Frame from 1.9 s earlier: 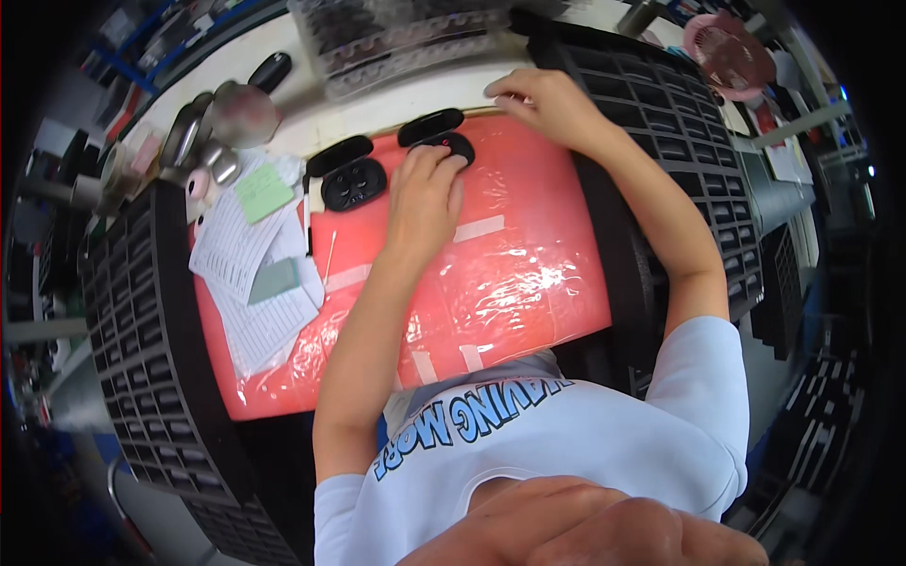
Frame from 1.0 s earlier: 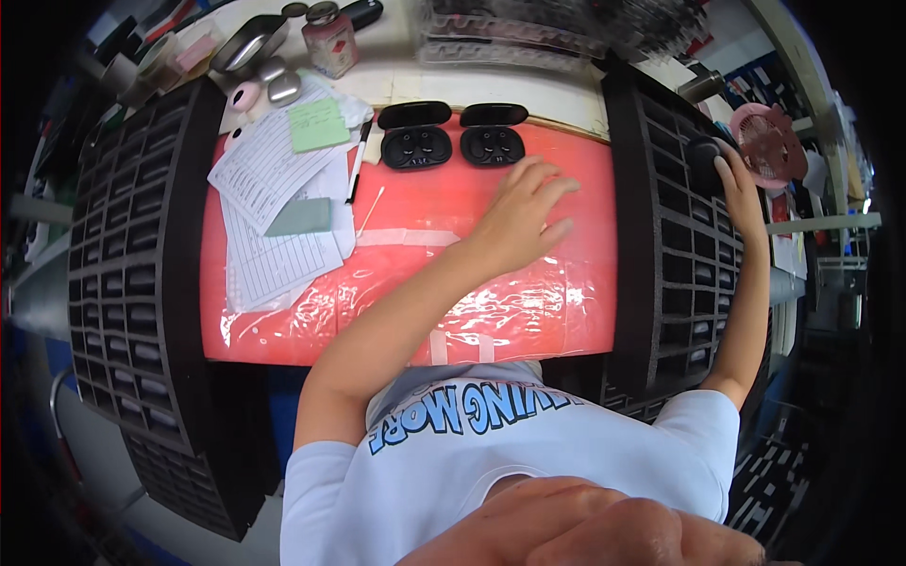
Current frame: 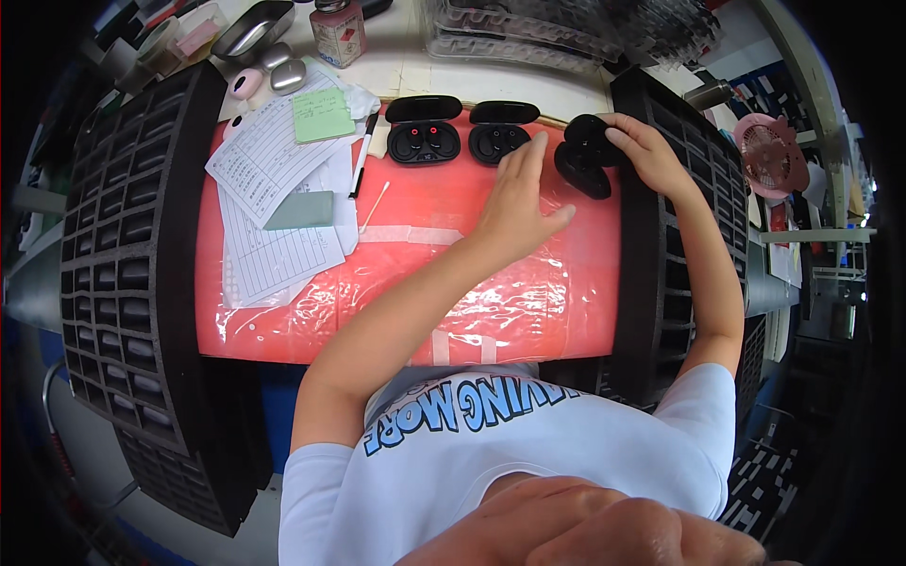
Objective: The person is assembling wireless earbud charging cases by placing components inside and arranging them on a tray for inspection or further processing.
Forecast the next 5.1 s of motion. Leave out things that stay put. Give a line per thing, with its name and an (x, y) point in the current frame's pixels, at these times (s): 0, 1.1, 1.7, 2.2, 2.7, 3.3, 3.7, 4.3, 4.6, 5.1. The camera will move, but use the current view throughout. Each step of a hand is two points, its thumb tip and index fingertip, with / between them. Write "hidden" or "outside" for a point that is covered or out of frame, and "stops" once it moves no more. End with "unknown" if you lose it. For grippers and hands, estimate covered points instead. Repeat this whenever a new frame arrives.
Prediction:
black earbud charging case: hidden hidden hidden hidden hidden (721, 197) (513, 152) (497, 197) (460, 215) (460, 215)
black ear-hook earbud: hidden hidden (568, 206) (557, 156) (556, 165) stops
black ear-hook earbud: hidden hidden (598, 224) (573, 161) (578, 172) stops
left hand: (566, 202)/(552, 147) (547, 187)/(552, 155) (554, 201)/(557, 188) (548, 165)/(549, 146) (531, 198)/(542, 183) (481, 165)/(488, 148) (495, 173)/(484, 119) (401, 97)/(416, 82) (380, 83)/(405, 76) (403, 108)/(416, 101)
right hand: (606, 135)/(590, 122) outside (579, 208)/(570, 205) (578, 159)/(573, 138) (704, 189)/(704, 182) (723, 206)/(729, 187) (529, 139)/(504, 105) (524, 148)/(513, 131) (495, 157)/(484, 135) outside

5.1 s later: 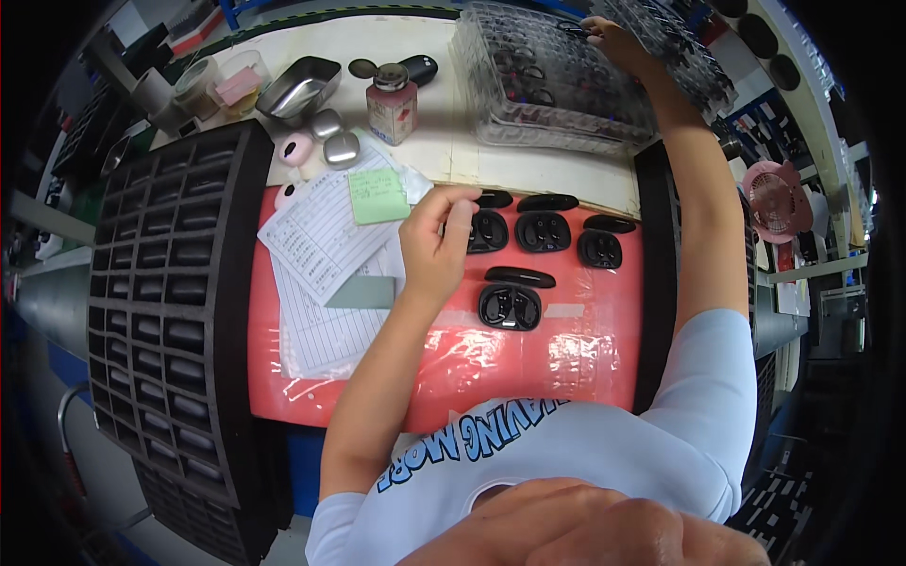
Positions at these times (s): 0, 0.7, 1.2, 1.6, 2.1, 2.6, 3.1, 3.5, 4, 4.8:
black ear-hook earbud: hidden hidden (529, 246) (511, 234) (509, 232) (501, 302) stops
black ear-hook earbud: hidden hidden (611, 293) (577, 259) (572, 266) (528, 309) stops
left hand: (462, 202)/(472, 194) (455, 204)/(463, 194) (522, 253)/(531, 234) (514, 257)/(514, 207) (508, 252)/(509, 209) (489, 299)/(491, 273) (490, 327)/(494, 309) (643, 469)/(678, 455) outside outside
right hand: (588, 35)/(583, 20) (559, 23)/(560, 29) (573, 223)/(555, 253) (599, 254)/(563, 225) (588, 258)/(557, 227) (533, 311)/(531, 287) (545, 285)/(537, 266) (590, 224)/(586, 206) (528, 330)/(523, 320) (594, 219)/(590, 198)

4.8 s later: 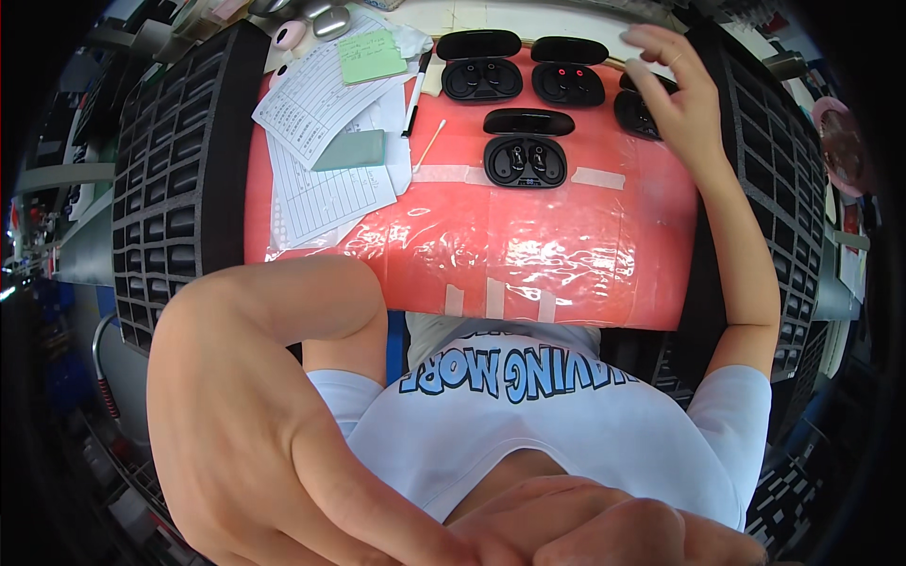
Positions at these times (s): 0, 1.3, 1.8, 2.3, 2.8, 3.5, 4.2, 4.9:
black earbud charging case: (480, 72) (480, 72) (480, 72) (480, 72) (480, 72) (480, 72) (480, 72) (495, 86)
black earbud charging case: (640, 109) (640, 109) (640, 109) (639, 110) (656, 117) (656, 117) (656, 117) hidden
black earbud charging case: (525, 154) (525, 154) (525, 154) (525, 154) (525, 154) (525, 154) (517, 162) (652, 128)
left hand: (303, 536)/(292, 509) (381, 504)/(378, 490) (316, 525)/(322, 507) (341, 563)/(328, 529) (328, 504)/(317, 474) (316, 512)/(314, 482) outside (479, 99)/(473, 58)

